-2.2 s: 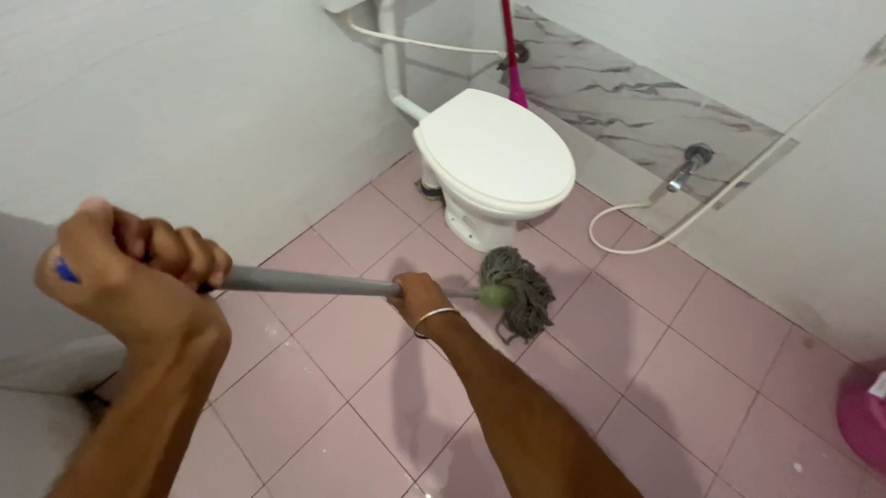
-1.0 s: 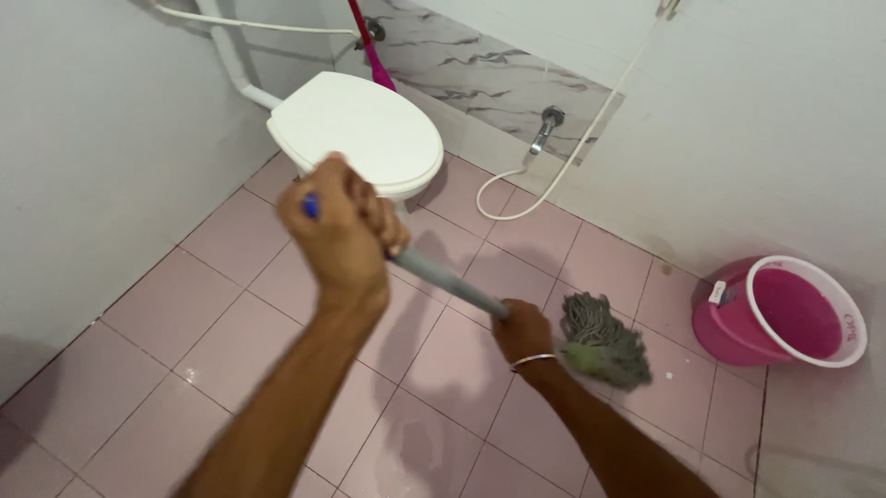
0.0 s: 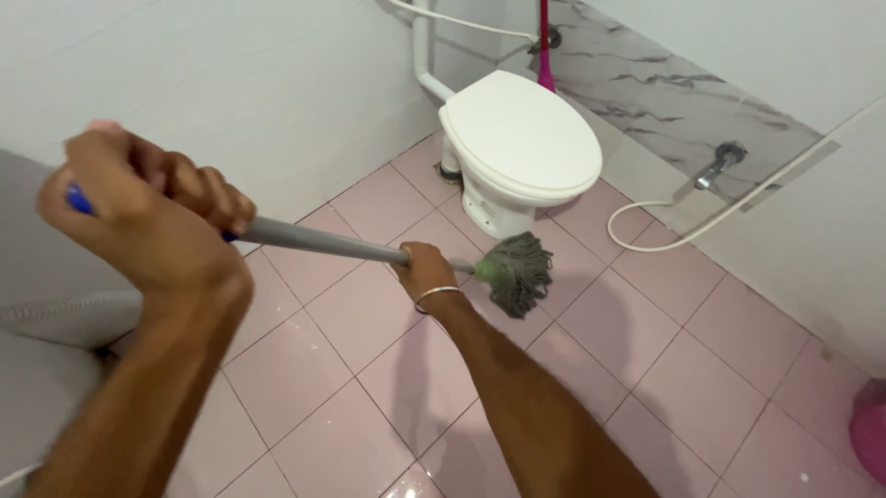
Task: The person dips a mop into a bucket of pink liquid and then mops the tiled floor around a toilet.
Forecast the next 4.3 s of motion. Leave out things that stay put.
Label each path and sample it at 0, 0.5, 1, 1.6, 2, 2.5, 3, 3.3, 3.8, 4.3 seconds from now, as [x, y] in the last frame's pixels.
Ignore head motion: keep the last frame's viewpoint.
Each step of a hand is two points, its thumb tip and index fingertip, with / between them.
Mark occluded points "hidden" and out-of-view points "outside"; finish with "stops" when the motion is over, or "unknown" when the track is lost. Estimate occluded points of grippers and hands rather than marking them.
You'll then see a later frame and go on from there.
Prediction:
string mop with grey handle and blue grip: [365, 250] [500, 301] [586, 326] [422, 232] [360, 250] [405, 263] [557, 300] [585, 312] [475, 282] [404, 273]
left hand: [109, 124]/[133, 198] [350, 198]/[359, 234] [497, 171]/[503, 220] [146, 36]/[197, 165] [169, 163]/[201, 241] [204, 167]/[221, 221] [465, 196]/[474, 239] [547, 191]/[538, 251] [390, 177]/[383, 249] [402, 248]/[419, 287]
right hand: [393, 260]/[401, 268] [512, 315]/[522, 319] [595, 336]/[605, 361] [443, 244]/[448, 253] [379, 261]/[387, 259] [428, 278]/[436, 276] [563, 312]/[569, 318] [596, 318]/[597, 331] [492, 279]/[493, 288] [403, 267]/[399, 251]

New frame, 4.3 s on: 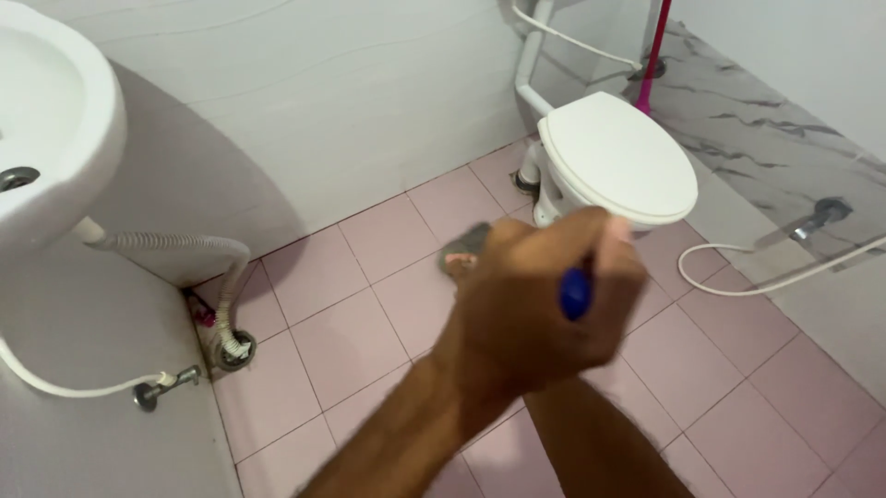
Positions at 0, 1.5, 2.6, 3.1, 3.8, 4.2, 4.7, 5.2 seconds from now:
string mop with grey handle and blue grip: [512, 274] [673, 338] [571, 263] [596, 283] [650, 273] [614, 259] [553, 285] [647, 253]
left hand: [622, 238]/[614, 279] [603, 338]/[596, 334] [516, 274]/[506, 268] [533, 303]/[522, 293] [591, 263]/[586, 256] [560, 264]/[545, 254] [495, 304]/[482, 292] [602, 283]/[576, 276]
right hand: [480, 272]/[481, 255] [874, 317]/[852, 373] [685, 216]/[679, 256] [744, 226]/[736, 264] [793, 271]/[772, 309] [734, 238]/[725, 275] [661, 235]/[667, 270] [870, 166]/[838, 199]

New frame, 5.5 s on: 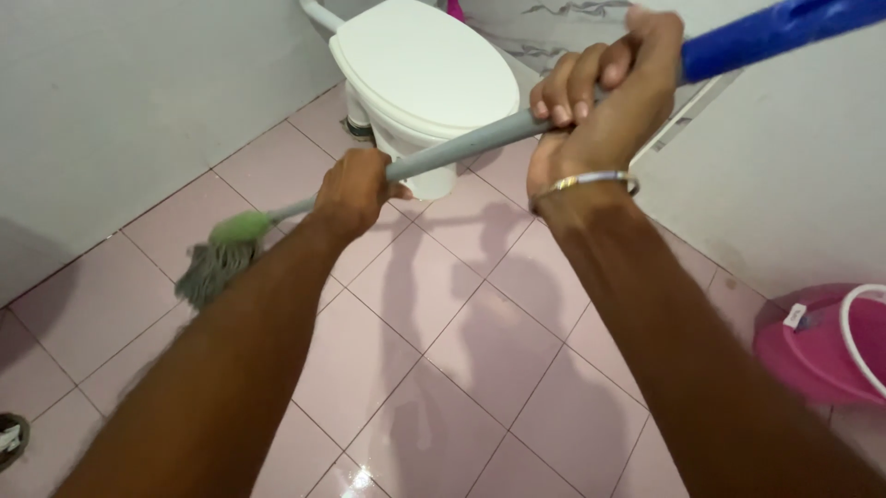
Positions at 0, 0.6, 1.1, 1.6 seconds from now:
string mop with grey handle and blue grip: [438, 155] [384, 216] [260, 233] [158, 287]
left hand: [411, 198]/[390, 190] [351, 229]/[333, 224] [247, 256]/[225, 260] [159, 319]/[137, 324]
right hand: [640, 10]/[627, 82] [520, 154]/[517, 202] [341, 124]/[357, 184] [225, 156]/[247, 208]

